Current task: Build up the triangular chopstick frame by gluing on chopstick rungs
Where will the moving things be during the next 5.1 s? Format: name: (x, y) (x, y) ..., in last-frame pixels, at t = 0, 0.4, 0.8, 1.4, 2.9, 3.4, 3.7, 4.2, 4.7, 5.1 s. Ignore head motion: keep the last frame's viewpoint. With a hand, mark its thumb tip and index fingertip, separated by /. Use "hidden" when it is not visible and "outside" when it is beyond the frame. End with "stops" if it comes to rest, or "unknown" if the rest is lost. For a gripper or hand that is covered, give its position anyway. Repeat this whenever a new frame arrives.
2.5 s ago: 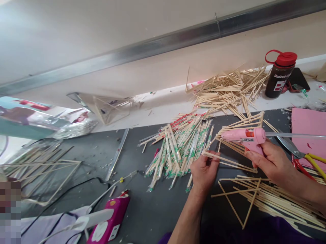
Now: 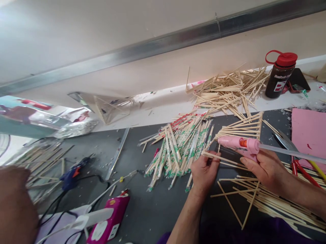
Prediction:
pink hot glue gun: (244, 146) (244, 146) (261, 137) outside outside stops
triangular chopstick frame with rungs: (239, 132) (240, 132) (240, 144) (239, 139) (241, 131) stops
left hand: (217, 155)/(217, 158) (217, 156)/(217, 158) (217, 155)/(218, 157) (216, 153)/(215, 153) (215, 151)/(212, 135) (215, 150)/(212, 141) stops
right hand: (244, 158)/(237, 152) (243, 159)/(236, 155) (257, 153)/(253, 163) outside/(322, 132) (232, 146)/(233, 146) (227, 145)/(229, 145) (226, 143)/(228, 144) (226, 143)/(228, 145) stops

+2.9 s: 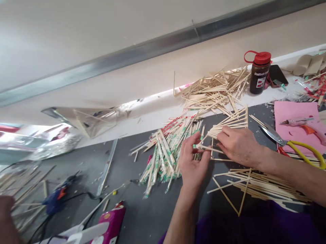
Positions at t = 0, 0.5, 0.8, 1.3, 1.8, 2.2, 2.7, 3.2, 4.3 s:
left hand: (206, 149)/(200, 134) (206, 148)/(201, 140) stops

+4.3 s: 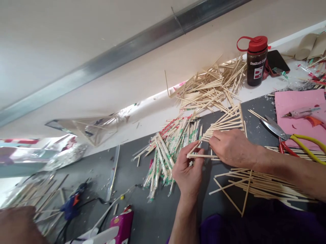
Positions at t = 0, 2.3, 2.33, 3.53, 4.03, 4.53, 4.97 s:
triangular chopstick frame with rungs: (225, 127) (228, 156) (228, 156) (223, 130) (227, 129) stops
left hand: (201, 150)/(196, 143) (194, 146)/(196, 141) (194, 146)/(196, 141) (200, 143)/(205, 142) (208, 149)/(197, 139) unknown
right hand: (214, 145)/(216, 148) (249, 76)/(258, 79) (255, 70)/(263, 73) (257, 144)/(258, 150) (253, 136)/(248, 132) (252, 140)/(245, 146) (252, 141)/(246, 146)

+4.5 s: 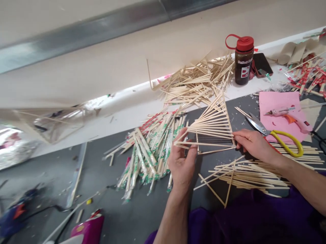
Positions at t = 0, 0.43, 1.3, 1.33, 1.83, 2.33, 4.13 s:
triangular chopstick frame with rungs: (213, 124) (214, 124) (214, 125) (214, 125) (215, 125) (214, 124) (211, 132)
right hand: (236, 137)/(230, 142) (236, 137)/(230, 142) (235, 138)/(233, 145) (236, 138)/(233, 146) (234, 139)/(233, 146) (233, 139)/(234, 147) (197, 128)/(200, 130)

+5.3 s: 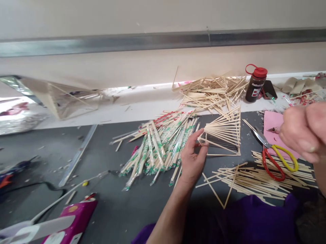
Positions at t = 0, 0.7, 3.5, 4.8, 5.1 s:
right hand: outside/(301, 144) (245, 148)/(243, 149) (239, 147)/(238, 152) stops

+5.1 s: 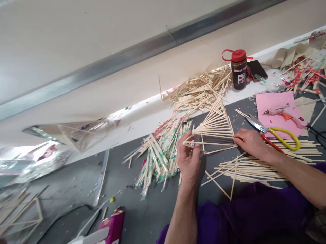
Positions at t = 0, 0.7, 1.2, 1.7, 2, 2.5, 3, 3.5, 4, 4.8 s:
triangular chopstick frame with rungs: (216, 125) (216, 124) (215, 125) (216, 133) (216, 134) (215, 133) (214, 132) (218, 124) stops
left hand: (198, 144)/(192, 134) (197, 144)/(191, 134) (197, 145)/(200, 144) (196, 145)/(197, 141) (196, 144)/(196, 141) (196, 144)/(196, 140) (196, 141)/(196, 139) (202, 143)/(204, 143) (204, 144)/(206, 142) (203, 142)/(205, 139)
right hand: (234, 138)/(235, 143) (235, 138)/(235, 142) (235, 141)/(233, 144) (235, 145)/(231, 149) (234, 145)/(231, 149) (235, 150)/(231, 151) (236, 149)/(232, 150) (238, 139)/(237, 143) stops

